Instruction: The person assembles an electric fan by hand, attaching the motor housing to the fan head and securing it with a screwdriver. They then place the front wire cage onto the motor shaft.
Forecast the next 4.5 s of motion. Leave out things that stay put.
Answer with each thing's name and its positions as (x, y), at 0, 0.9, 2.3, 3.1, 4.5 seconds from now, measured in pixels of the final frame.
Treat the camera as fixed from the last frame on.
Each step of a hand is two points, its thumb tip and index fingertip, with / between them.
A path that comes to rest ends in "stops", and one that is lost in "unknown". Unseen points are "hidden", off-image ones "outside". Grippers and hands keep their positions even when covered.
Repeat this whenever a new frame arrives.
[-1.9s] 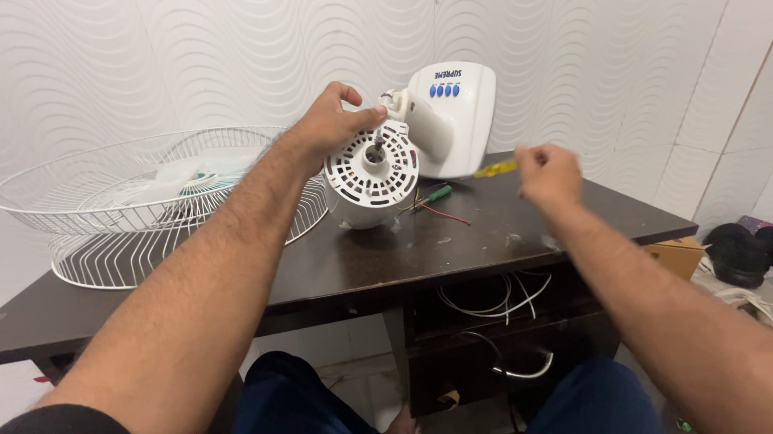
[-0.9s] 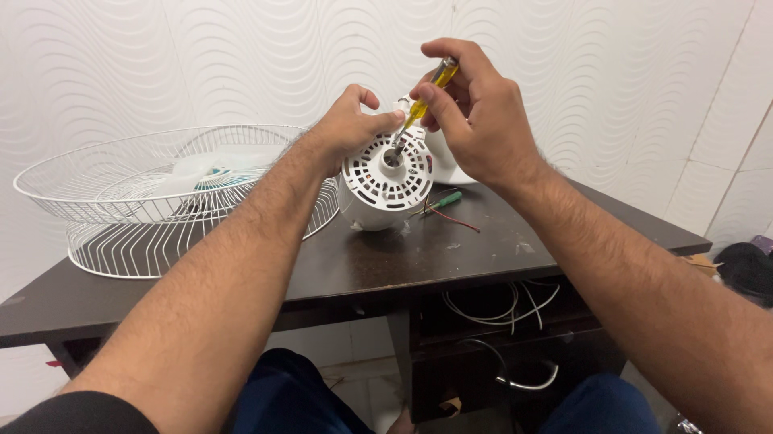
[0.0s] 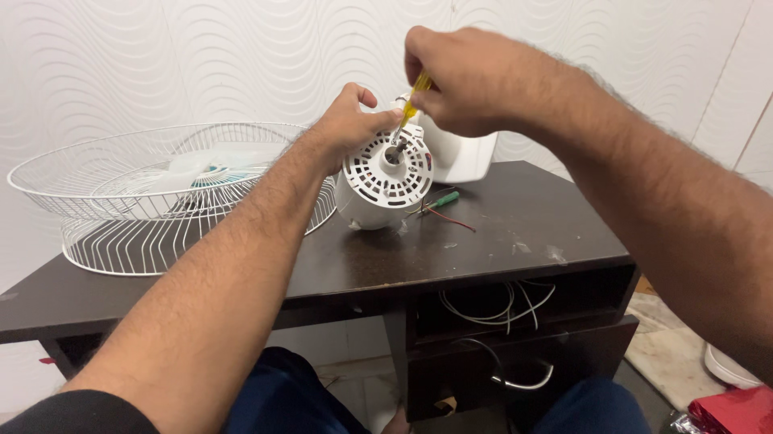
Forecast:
white table fan body with motor and base: (413, 142) (413, 142) (421, 142) (470, 143) (462, 140)
yellow-handled screwdriver: (414, 99) (415, 116) (421, 123) (497, 215) (486, 198)
left hand: (399, 114)/(374, 103) (399, 113)/(373, 103) (406, 117)/(380, 106) (466, 165)/(447, 134) (462, 164)/(443, 135)
right hand: (414, 98)/(421, 74) (421, 87)/(458, 97) (426, 115)/(440, 94) (504, 226)/(511, 224) (487, 211)/(499, 203)

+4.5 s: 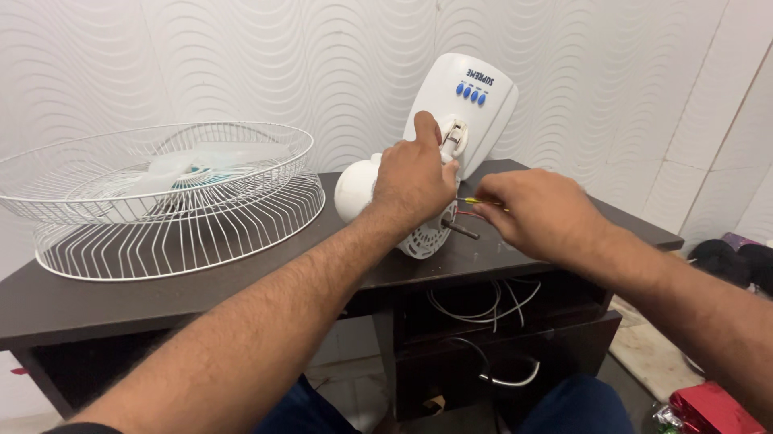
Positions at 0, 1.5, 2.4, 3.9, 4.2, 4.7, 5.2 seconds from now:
white table fan body with motor and base: (452, 145) (454, 146) (451, 147) (453, 145) (453, 144) (445, 148) (437, 149)
yellow-handled screwdriver: (476, 201) (470, 204) (467, 202) hidden (467, 208) (485, 214) (499, 193)
left hand: (452, 168)/(433, 140) (452, 167)/(433, 139) (450, 171)/(433, 140) (450, 169)/(432, 139) (449, 169)/(433, 140) (458, 156)/(424, 121) (445, 184)/(408, 142)
right hand: (477, 215)/(489, 206) (476, 212)/(492, 209) (471, 205)/(485, 218) (464, 206)/(482, 206) (463, 203)/(478, 219) (486, 215)/(495, 224) (494, 199)/(500, 185)

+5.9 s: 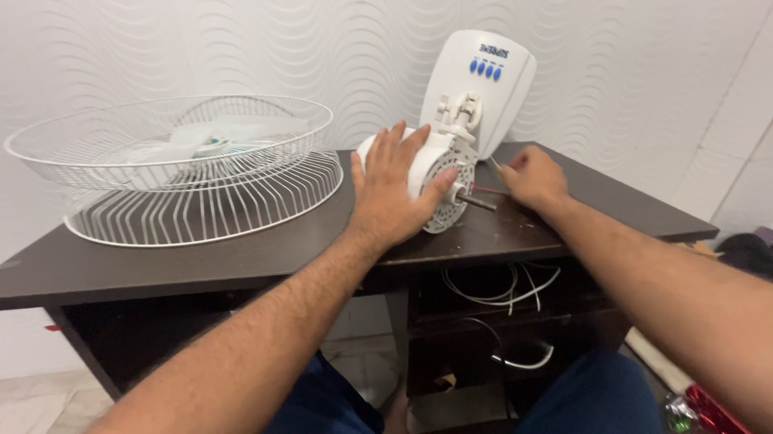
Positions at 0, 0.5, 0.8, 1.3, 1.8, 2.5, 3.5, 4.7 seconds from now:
white table fan body with motor and base: (459, 125) (461, 124) (466, 126) (479, 120) (520, 152) (514, 143) (511, 126) (491, 129)
yellow-handled screwdriver: (502, 169) hidden hidden hidden hidden (474, 204) stops
left hand: (455, 179)/(426, 128) (453, 178)/(426, 126) (455, 184)/(414, 126) (434, 182)/(410, 136) (442, 167)/(450, 135) (420, 162)/(411, 119) (418, 86)/(415, 82) (390, 67)/(395, 83)
right hand: (501, 169)/(519, 166) (507, 157)/(505, 160) (505, 104)/(487, 140) (504, 89)/(484, 106) (537, 132)/(539, 134) (541, 128)/(526, 142) (531, 106)/(528, 121) (536, 103)/(517, 128)

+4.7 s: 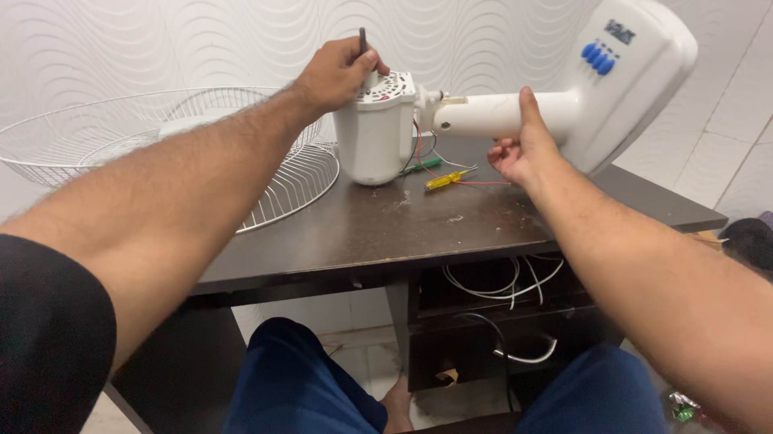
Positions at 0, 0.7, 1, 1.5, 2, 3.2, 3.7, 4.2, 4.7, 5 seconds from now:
white table fan body with motor and base: (481, 116) (478, 119) (476, 122) (480, 121) (496, 125) (492, 109) (490, 116) stops
translucent plastic fan blade: (184, 125) (184, 125) (184, 125) (184, 125) (184, 125) (184, 125) (184, 125) (192, 140) outside outside
left hand: (375, 55)/(381, 72) (367, 53)/(366, 70) (363, 54)/(363, 73) (372, 62)/(365, 67) (373, 66)/(368, 74) (392, 138)/(346, 76) (335, 57)/(322, 56) (218, 149)/(185, 127) (227, 27)/outside (350, 32)/outside
right hand: (525, 88)/(507, 114) (510, 121)/(504, 155) (490, 135)/(494, 150) (471, 146)/(478, 148) (414, 140)/(434, 78) (393, 158)/(421, 77) (395, 149)/(427, 79) (405, 141)/(435, 80) (415, 132)/(444, 81) (557, 42)/(509, 55)

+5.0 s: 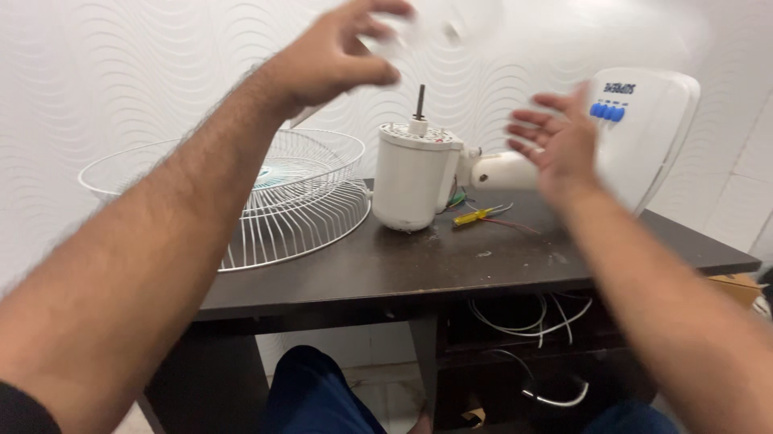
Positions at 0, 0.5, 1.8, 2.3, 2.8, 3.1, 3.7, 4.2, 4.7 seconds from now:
translucent plastic fan blade: (449, 22) (542, 240) (558, 219) stops
plain white wire fan cage: (248, 178) (248, 178) (219, 162) (272, 50) (432, 75) (446, 91) (443, 130) (438, 127) (448, 131)
left hand: (390, 84)/(390, 27) (482, 247)/(491, 217) (309, 160)/(302, 146) (331, 13)/(306, 22) (480, 105)/(461, 96) (490, 109)/(478, 90) (398, 147)/(391, 134) (402, 124)/(392, 119) (462, 144)/(474, 131)
right hand: (582, 91)/(536, 101) (692, 95)/(636, 137) (474, 198)/(480, 191) (482, 189)/(488, 186) (488, 187)/(495, 184) (487, 189)/(494, 187) stops

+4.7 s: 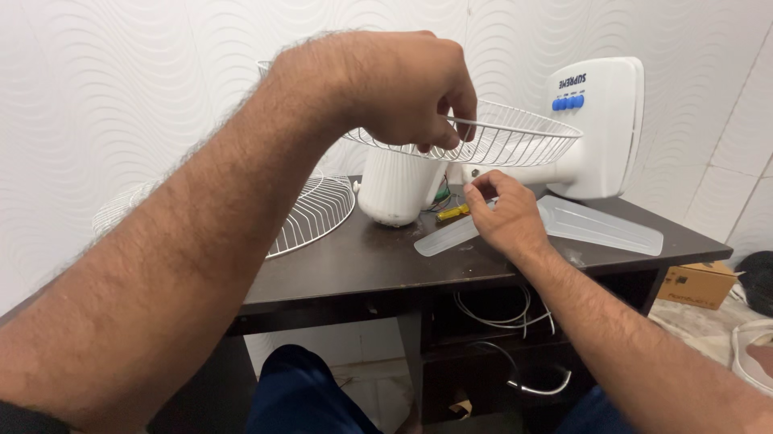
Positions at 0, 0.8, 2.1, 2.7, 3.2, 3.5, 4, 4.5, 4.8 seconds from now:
white table fan body with motor and base: (507, 166) (507, 166) (500, 167) (496, 169) (498, 167) (491, 165) (490, 165) (493, 167) (493, 172)
plain white wire fan cage: (423, 127) (404, 123) (409, 117) (416, 128) (420, 124) (411, 124) (403, 117) (412, 115) (420, 129)
left hand: (440, 140)/(453, 128) (341, 113)/(358, 123) (360, 92)/(371, 82) (422, 129)/(430, 116) (405, 119)/(416, 108) (399, 111)/(415, 99) (348, 98)/(374, 93) (317, 79)/(341, 75) (345, 112)/(383, 110)
right hand: (467, 188)/(475, 190) (473, 188)/(485, 178) (544, 150)/(569, 167) (519, 150)/(527, 162) (490, 190)/(524, 133) (501, 193)/(518, 129) (506, 191)/(512, 145) (511, 191)/(519, 143) (510, 191)/(514, 133)

